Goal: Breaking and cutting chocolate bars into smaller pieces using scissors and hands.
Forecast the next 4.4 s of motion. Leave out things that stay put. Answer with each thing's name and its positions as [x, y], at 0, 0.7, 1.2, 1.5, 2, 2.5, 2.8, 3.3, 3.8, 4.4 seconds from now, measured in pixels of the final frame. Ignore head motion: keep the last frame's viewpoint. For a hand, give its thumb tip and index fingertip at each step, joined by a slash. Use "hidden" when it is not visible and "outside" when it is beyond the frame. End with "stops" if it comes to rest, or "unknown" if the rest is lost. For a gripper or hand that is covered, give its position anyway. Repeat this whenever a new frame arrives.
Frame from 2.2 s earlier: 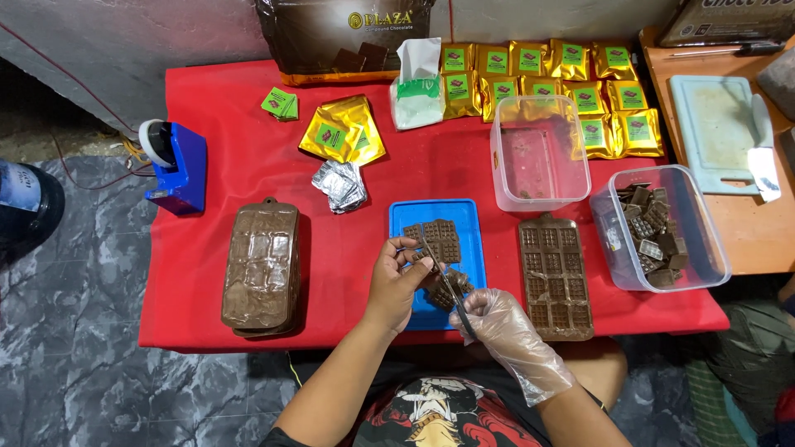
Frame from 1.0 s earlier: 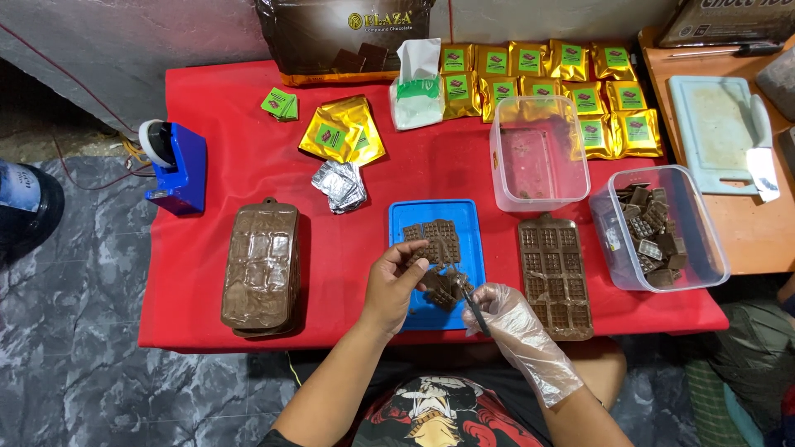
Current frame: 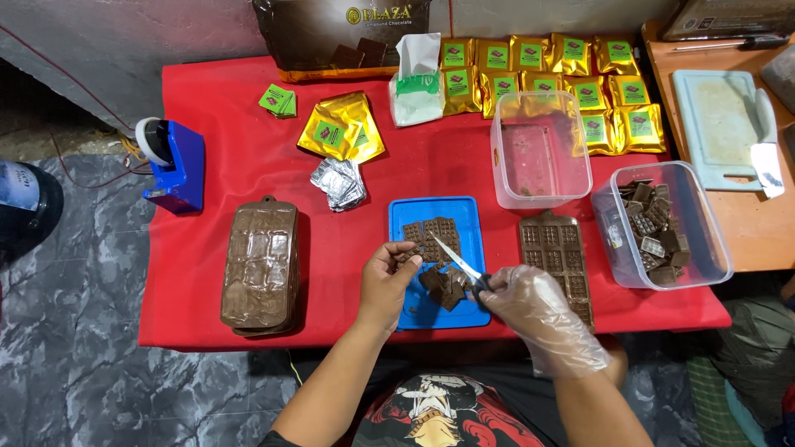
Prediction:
black-handled scissors: [471, 273] [475, 259] [465, 240] stops
small waffle-patterned chocolate piece: [409, 255] [418, 254] [441, 252] [444, 256] [525, 169] hidden hidden hidden hidden hidden
left hand: [420, 260]/[413, 244] [419, 256]/[416, 244] [434, 261]/[433, 247] [437, 263]/[433, 249] [404, 253]/[410, 250] [416, 259]/[413, 251] [420, 262]/[415, 252] [401, 264]/[407, 242] stops
right hand: [484, 288]/[491, 285] [480, 281]/[486, 279] [446, 249]/[447, 242] [448, 244]/[448, 244] [528, 157]/[530, 162] [505, 185]/[507, 185] [509, 169]/[515, 170] [432, 248]/[437, 239] [426, 264]/[426, 246] [426, 266]/[431, 250]

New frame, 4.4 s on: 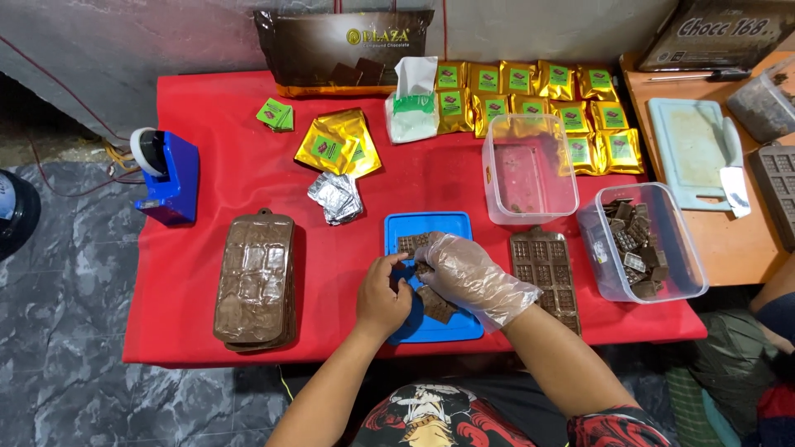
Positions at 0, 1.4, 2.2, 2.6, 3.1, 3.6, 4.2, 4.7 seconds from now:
black-handled scissors: [477, 254] [477, 254] [477, 254] [490, 283] [491, 305] [475, 311] stops
left hand: [400, 281]/[406, 255] [412, 271]/[412, 268] [411, 272]/[410, 261] [418, 272]/[415, 264] [417, 265]/[416, 263] [420, 263]/[415, 264] [425, 265]/[417, 266] [430, 268]/[423, 268]
right hand: [421, 279]/[426, 264] [427, 266]/[423, 256] [488, 280]/[488, 272] [476, 299]/[485, 294] [489, 328]/[490, 335] [467, 357]/[464, 347] [453, 341]/[449, 348] [453, 338]/[451, 346]

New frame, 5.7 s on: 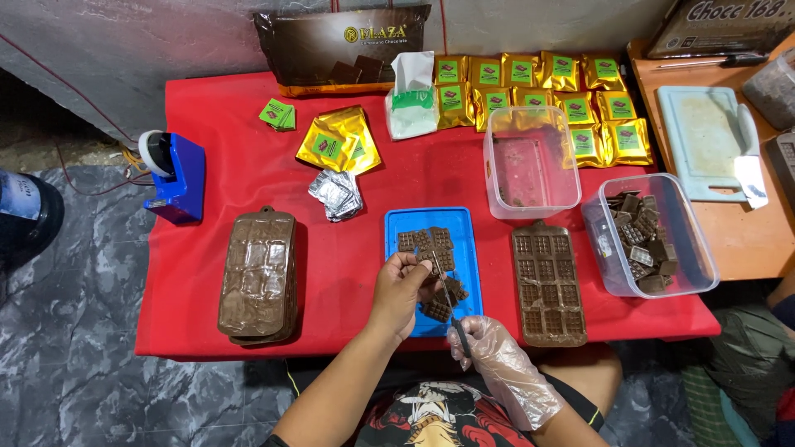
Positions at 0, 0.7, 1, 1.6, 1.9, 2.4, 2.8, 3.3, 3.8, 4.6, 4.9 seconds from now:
small waffle-patterned chocolate piece: [427, 272] [429, 274] [429, 274] [424, 265] [424, 265] [422, 266] [421, 267] [421, 266] [416, 269] [410, 269] [417, 266]
right hand: [453, 344]/[464, 343] [455, 330]/[462, 338] [455, 330]/[462, 340] [464, 312]/[464, 331] [462, 322]/[471, 336] [460, 327]/[471, 334] [459, 333]/[473, 337] [455, 332]/[474, 339] [459, 328]/[473, 335] stops

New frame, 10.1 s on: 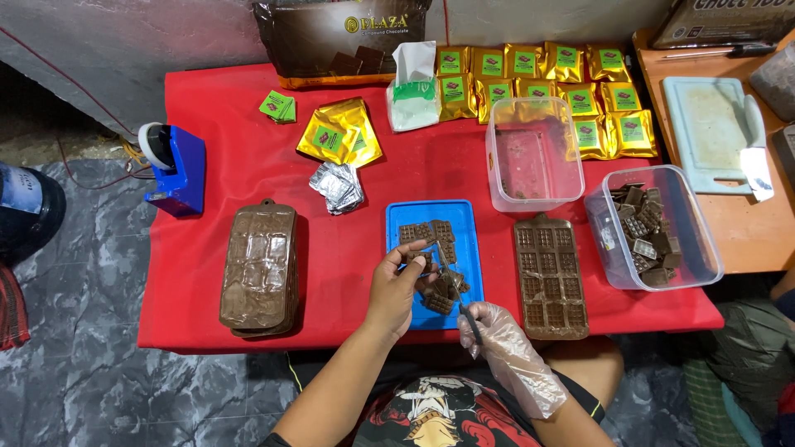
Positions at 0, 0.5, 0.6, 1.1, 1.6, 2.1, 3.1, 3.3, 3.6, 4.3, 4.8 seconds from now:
black-handled scissors: [460, 296] [453, 296] [454, 296] [452, 297] [454, 293] [459, 268] [460, 272] [460, 272] [462, 273] [461, 270] [466, 260]
small waffle-patterned chocolate piece: [424, 262] [422, 257] [423, 257] [424, 257] [414, 262] [399, 261] hidden hidden hidden [411, 283] [406, 277]
left hand: [422, 257]/[425, 243] [426, 261]/[418, 239] [426, 262]/[420, 241] [430, 265]/[422, 244] [426, 268]/[416, 251] [404, 269]/[386, 251] [416, 297]/[434, 264] [414, 295]/[430, 262] [410, 293]/[418, 257] [411, 298]/[417, 257] [408, 289]/[411, 254]
right hand: [465, 317]/[471, 324] [466, 327]/[468, 326] [464, 333]/[468, 328] [452, 324]/[466, 330] [453, 321]/[470, 327] [473, 289]/[492, 279] [477, 295]/[494, 279] [478, 293]/[495, 278] [479, 298]/[498, 280] [480, 296]/[498, 281] [482, 288]/[501, 272]

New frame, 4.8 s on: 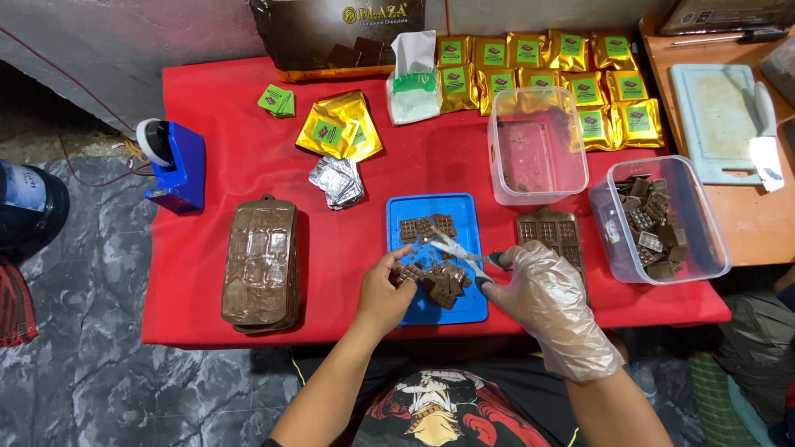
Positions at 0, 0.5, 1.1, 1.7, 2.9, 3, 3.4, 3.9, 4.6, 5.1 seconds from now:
black-handled scissors: [466, 256] [485, 242] [458, 222] [458, 222] [458, 222] [458, 222] [458, 222] [458, 222] [483, 247] [481, 245]
small waffle-patterned chocolate piece: [406, 273] [416, 255] [427, 260] hidden [516, 183] stops
small waffle-patterned chocolate piece: [448, 247] [448, 247] [448, 247] [448, 247] [447, 240] [448, 242] [448, 245] [440, 251] [418, 255] [420, 256]
left hand: [407, 286]/[410, 250] [416, 268]/[410, 248] [423, 271]/[420, 253] [424, 268]/[419, 254] [404, 274]/[415, 258] [405, 274]/[416, 261] [409, 273]/[416, 262] [412, 271]/[415, 256] [410, 260]/[410, 257] [417, 261]/[417, 254]
right hand: [482, 284]/[501, 268] [490, 267]/[505, 266] [474, 262]/[471, 255] [500, 176]/[493, 179] [441, 248]/[446, 230] [445, 257]/[450, 230] [441, 256]/[454, 239] [437, 260]/[450, 256] [485, 271]/[498, 264] [491, 268]/[506, 261]

